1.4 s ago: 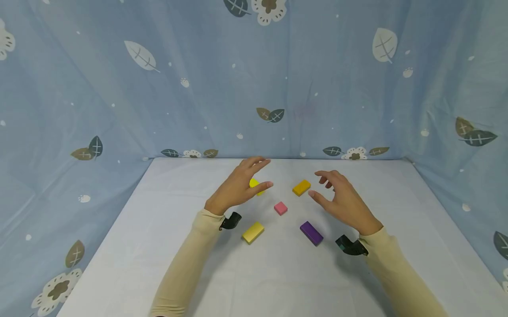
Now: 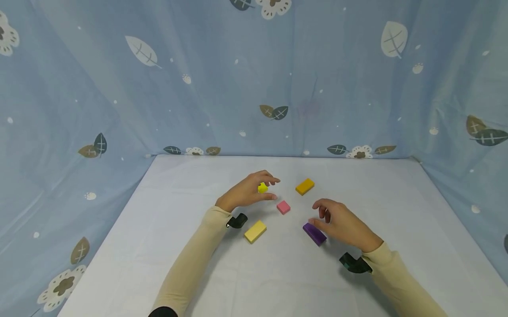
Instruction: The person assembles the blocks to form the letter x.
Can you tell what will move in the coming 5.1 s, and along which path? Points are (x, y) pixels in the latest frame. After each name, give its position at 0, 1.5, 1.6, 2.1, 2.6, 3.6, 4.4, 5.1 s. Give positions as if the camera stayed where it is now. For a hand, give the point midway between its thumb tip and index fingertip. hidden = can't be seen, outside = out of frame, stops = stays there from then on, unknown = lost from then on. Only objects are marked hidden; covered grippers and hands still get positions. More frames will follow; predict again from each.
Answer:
purple rectangular block: (314, 233) (314, 233) (314, 233) (313, 231) (313, 231) (312, 231) (311, 228) (307, 225)
left hand: (276, 191) (281, 206) stops
right hand: (312, 219) (310, 233) (310, 233) (311, 234) (311, 235) (310, 235) (309, 232) (305, 229)

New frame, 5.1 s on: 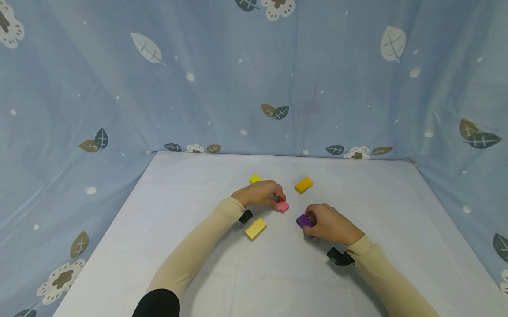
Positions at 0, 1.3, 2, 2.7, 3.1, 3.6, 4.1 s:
purple rectangular block: (306, 223) (299, 218) (296, 218) (294, 217) stops
right hand: (304, 227) (296, 222) (293, 221) (292, 221) stops

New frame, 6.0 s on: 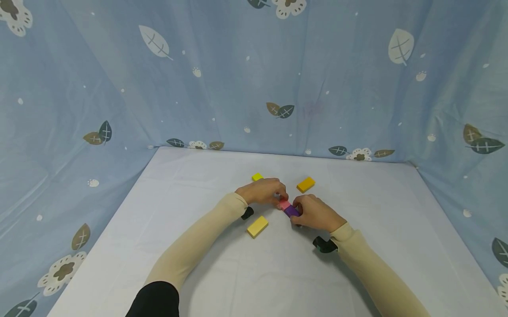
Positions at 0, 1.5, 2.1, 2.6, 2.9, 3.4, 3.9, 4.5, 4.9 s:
right hand: (290, 218) (295, 206) (292, 208) (290, 210) stops

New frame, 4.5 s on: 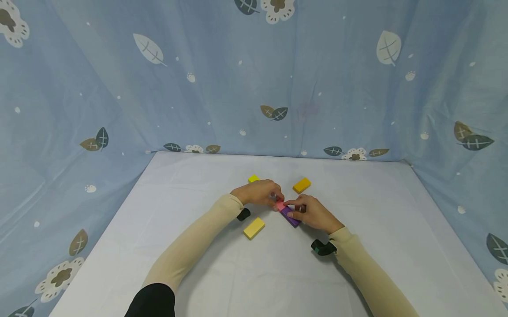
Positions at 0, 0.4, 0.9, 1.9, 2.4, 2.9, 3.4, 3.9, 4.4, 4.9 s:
left hand: (280, 208) (280, 208) (280, 207) (268, 193) (257, 196) (251, 206) (252, 217) (253, 226) (255, 231) (255, 232)

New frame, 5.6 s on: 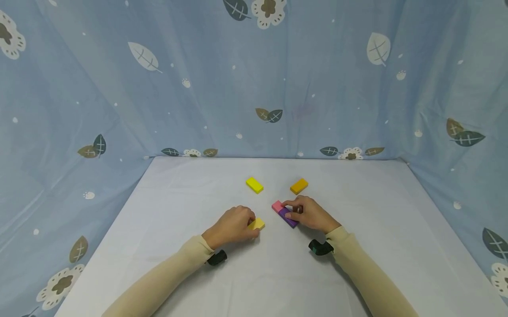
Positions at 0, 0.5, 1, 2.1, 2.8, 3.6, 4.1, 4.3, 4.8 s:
pale yellow rectangular block: (255, 225) (256, 223) (259, 219) (264, 214) (268, 213) stops
left hand: (251, 232) (252, 230) (256, 227) (262, 220) (264, 220) stops

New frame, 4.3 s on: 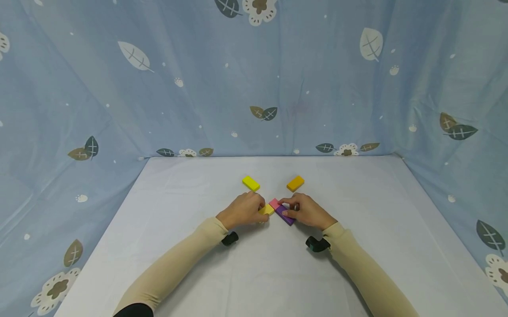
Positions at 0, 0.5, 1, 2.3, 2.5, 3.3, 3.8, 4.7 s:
left hand: (263, 218) (263, 218) (263, 218) (263, 218) (263, 218) (263, 218) (267, 211) (268, 195)

